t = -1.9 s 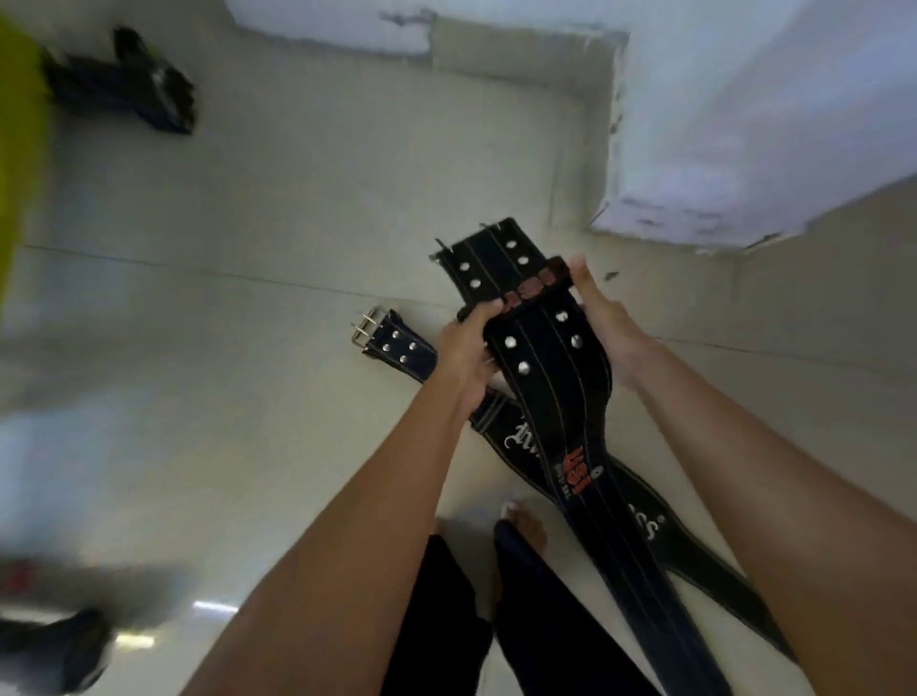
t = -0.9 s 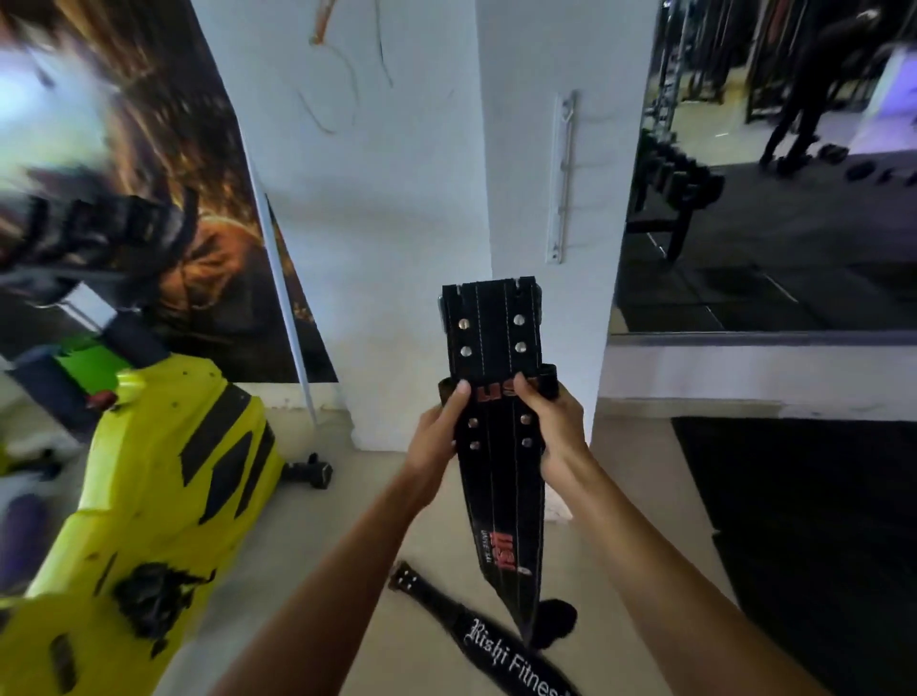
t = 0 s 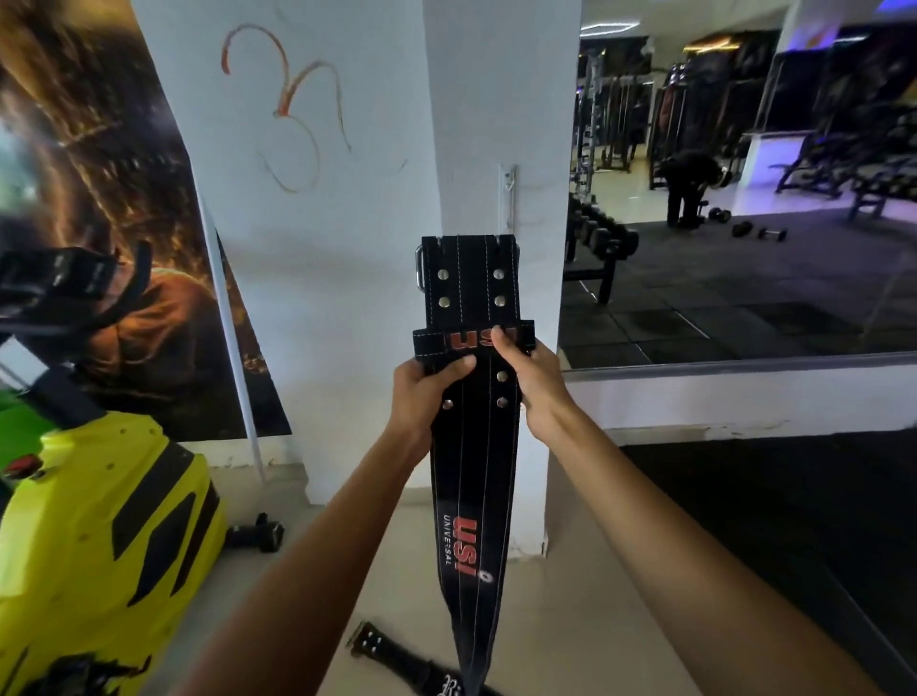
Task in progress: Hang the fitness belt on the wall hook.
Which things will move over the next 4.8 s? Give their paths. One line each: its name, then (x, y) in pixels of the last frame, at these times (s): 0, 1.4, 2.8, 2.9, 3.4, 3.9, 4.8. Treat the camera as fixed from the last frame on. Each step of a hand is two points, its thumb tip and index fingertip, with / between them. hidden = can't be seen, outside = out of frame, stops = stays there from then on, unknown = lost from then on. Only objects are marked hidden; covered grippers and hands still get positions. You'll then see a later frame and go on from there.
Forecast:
black USI weightlifting belt with red logo: (470, 531) (476, 519) (486, 521) (486, 526) (498, 556) (497, 566) (501, 544)
left hand: (473, 361)/(474, 352) (468, 374)/(480, 375) (469, 324)/(474, 319) (479, 345)/(484, 336) (426, 260)/(470, 281) (461, 275)/(474, 307) (424, 248)/(453, 287)
right hand: (489, 327)/(489, 333) (501, 324)/(493, 329) (549, 302)/(500, 331) (529, 242)/(495, 273) (498, 259)/(480, 283) (535, 243)/(509, 258) (496, 260)/(493, 265)

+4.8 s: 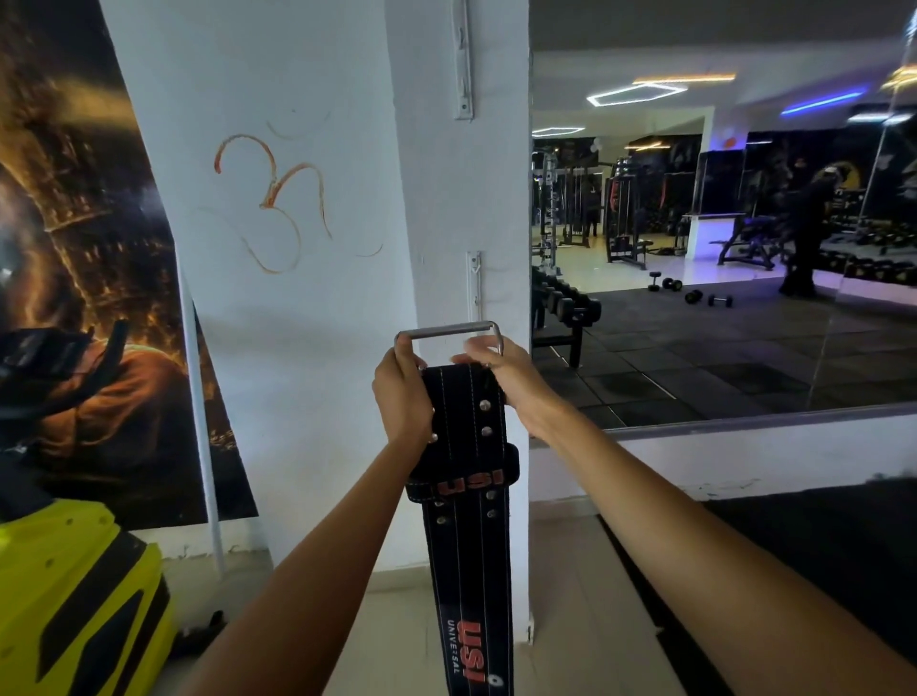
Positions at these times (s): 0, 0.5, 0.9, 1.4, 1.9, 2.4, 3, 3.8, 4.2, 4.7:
black USI weightlifting belt with red logo: (474, 624) (477, 268) (437, 179) (460, 157) (461, 152) (463, 152) (463, 157) (453, 185) (452, 249) (470, 296)
left hand: (396, 334)/(423, 368) (400, 163)/(424, 199) (409, 50)/(424, 89) (433, 34)/(437, 44) (443, 70)/(449, 73) (448, 53)/(449, 65) (451, 70)/(436, 45) (450, 180)/(458, 170) (465, 291)/(473, 291) (452, 410)/(451, 408)
right hand: (461, 343)/(459, 346) (485, 155)/(472, 190) (480, 43)/(475, 74) (491, 24)/(485, 52) (480, 62)/(475, 59) (478, 40)/(495, 67) (480, 40)/(488, 70) (486, 165)/(487, 151) (490, 284)/(490, 281) (497, 408)/(505, 414)

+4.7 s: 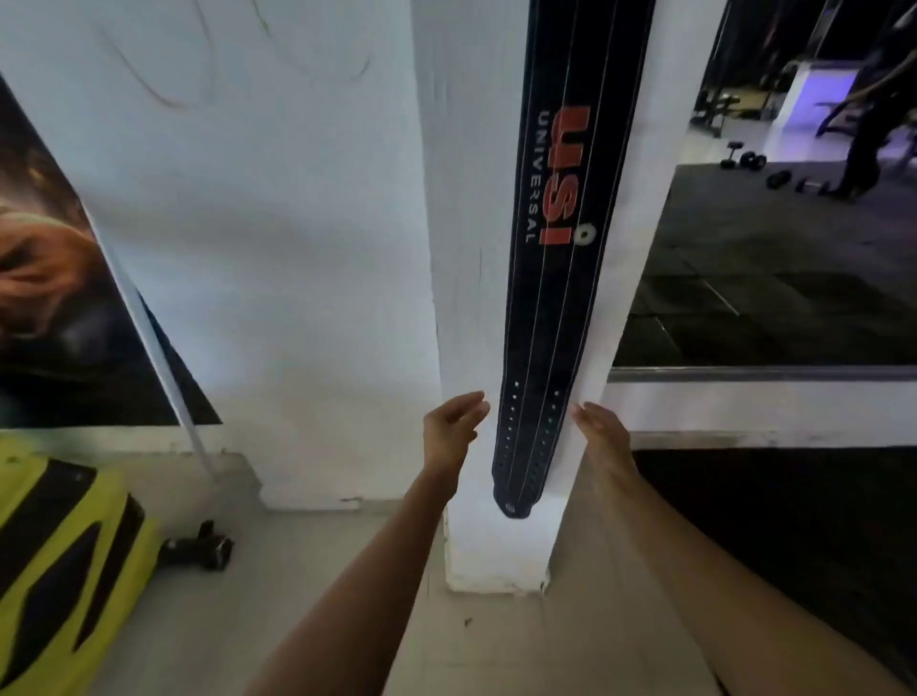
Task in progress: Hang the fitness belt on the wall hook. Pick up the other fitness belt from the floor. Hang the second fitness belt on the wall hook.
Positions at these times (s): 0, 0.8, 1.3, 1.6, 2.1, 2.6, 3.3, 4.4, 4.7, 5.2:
left hand: (486, 409)/(484, 398) outside outside (355, 640)/(361, 651) outside outside outside outside outside/(416, 694) outside
right hand: (567, 408)/(576, 408) outside (342, 695)/outside (362, 624)/(353, 634) (407, 630)/(384, 609) outside outside outside outside (573, 688)/(549, 622)

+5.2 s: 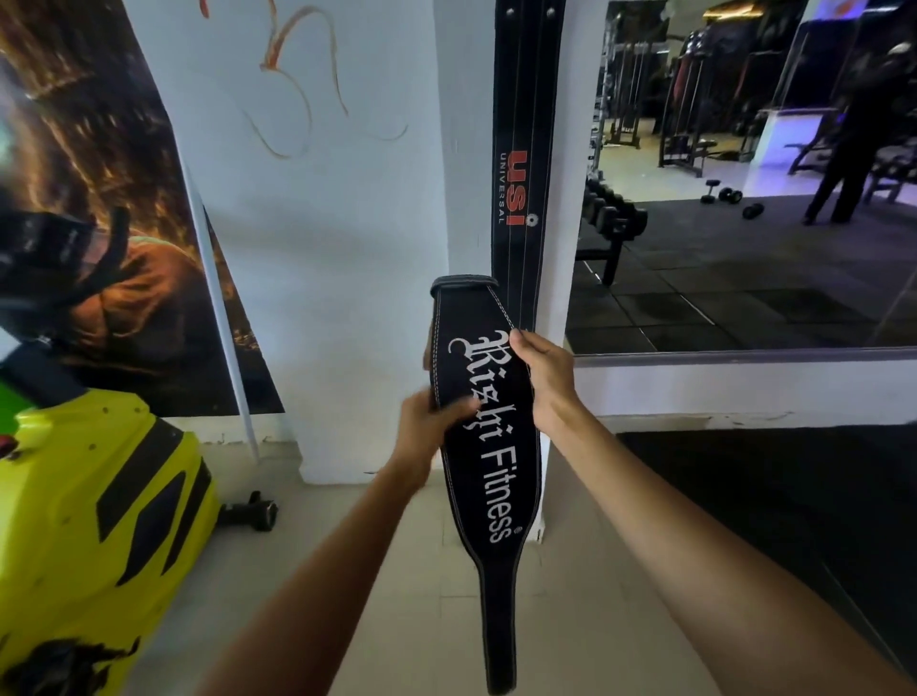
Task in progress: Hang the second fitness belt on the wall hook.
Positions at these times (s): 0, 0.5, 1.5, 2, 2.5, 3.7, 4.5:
black Rishi Fitness weightlifting belt with white lettering: (487, 435) (481, 476) (473, 476) (492, 503) (492, 496) (478, 307) outside
left hand: (478, 410)/(473, 393) (446, 314)/(459, 331) (444, 223)/(458, 224) (473, 224)/(486, 238) (452, 211)/(470, 238) (442, 51)/(459, 76) outside
right hand: (507, 340)/(502, 338) (499, 376)/(484, 380) (471, 257)/(459, 258) (506, 217)/(482, 233) (475, 205)/(467, 242) (507, 17)/(482, 67) outside

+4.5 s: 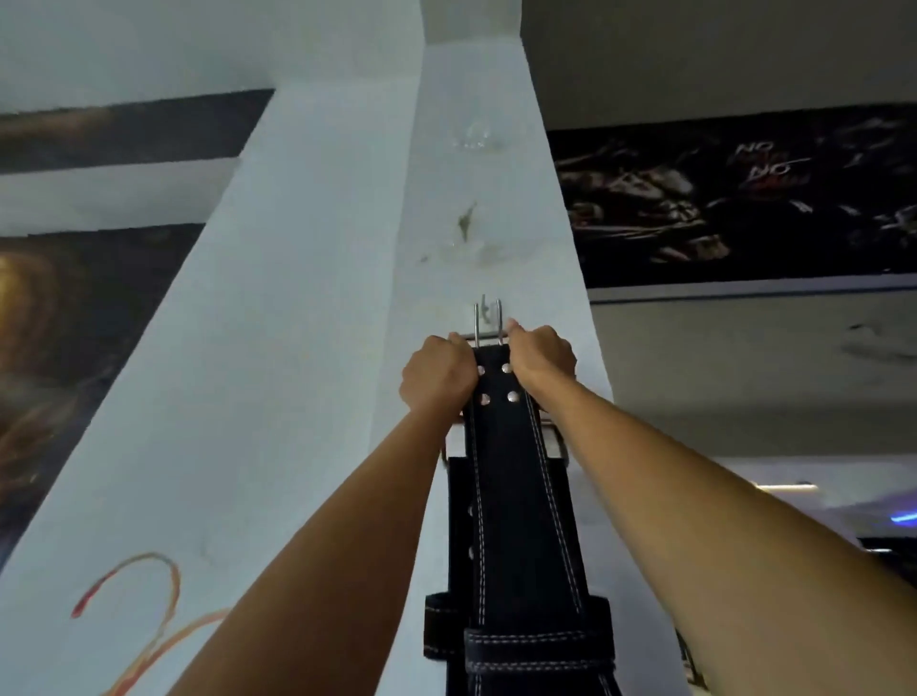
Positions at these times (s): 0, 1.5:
black Rishi Fitness weightlifting belt with white lettering: (527, 588) outside
left hand: (447, 334)/(444, 356) (464, 440)/(469, 422)
right hand: (515, 318)/(520, 347) (513, 454)/(525, 414)

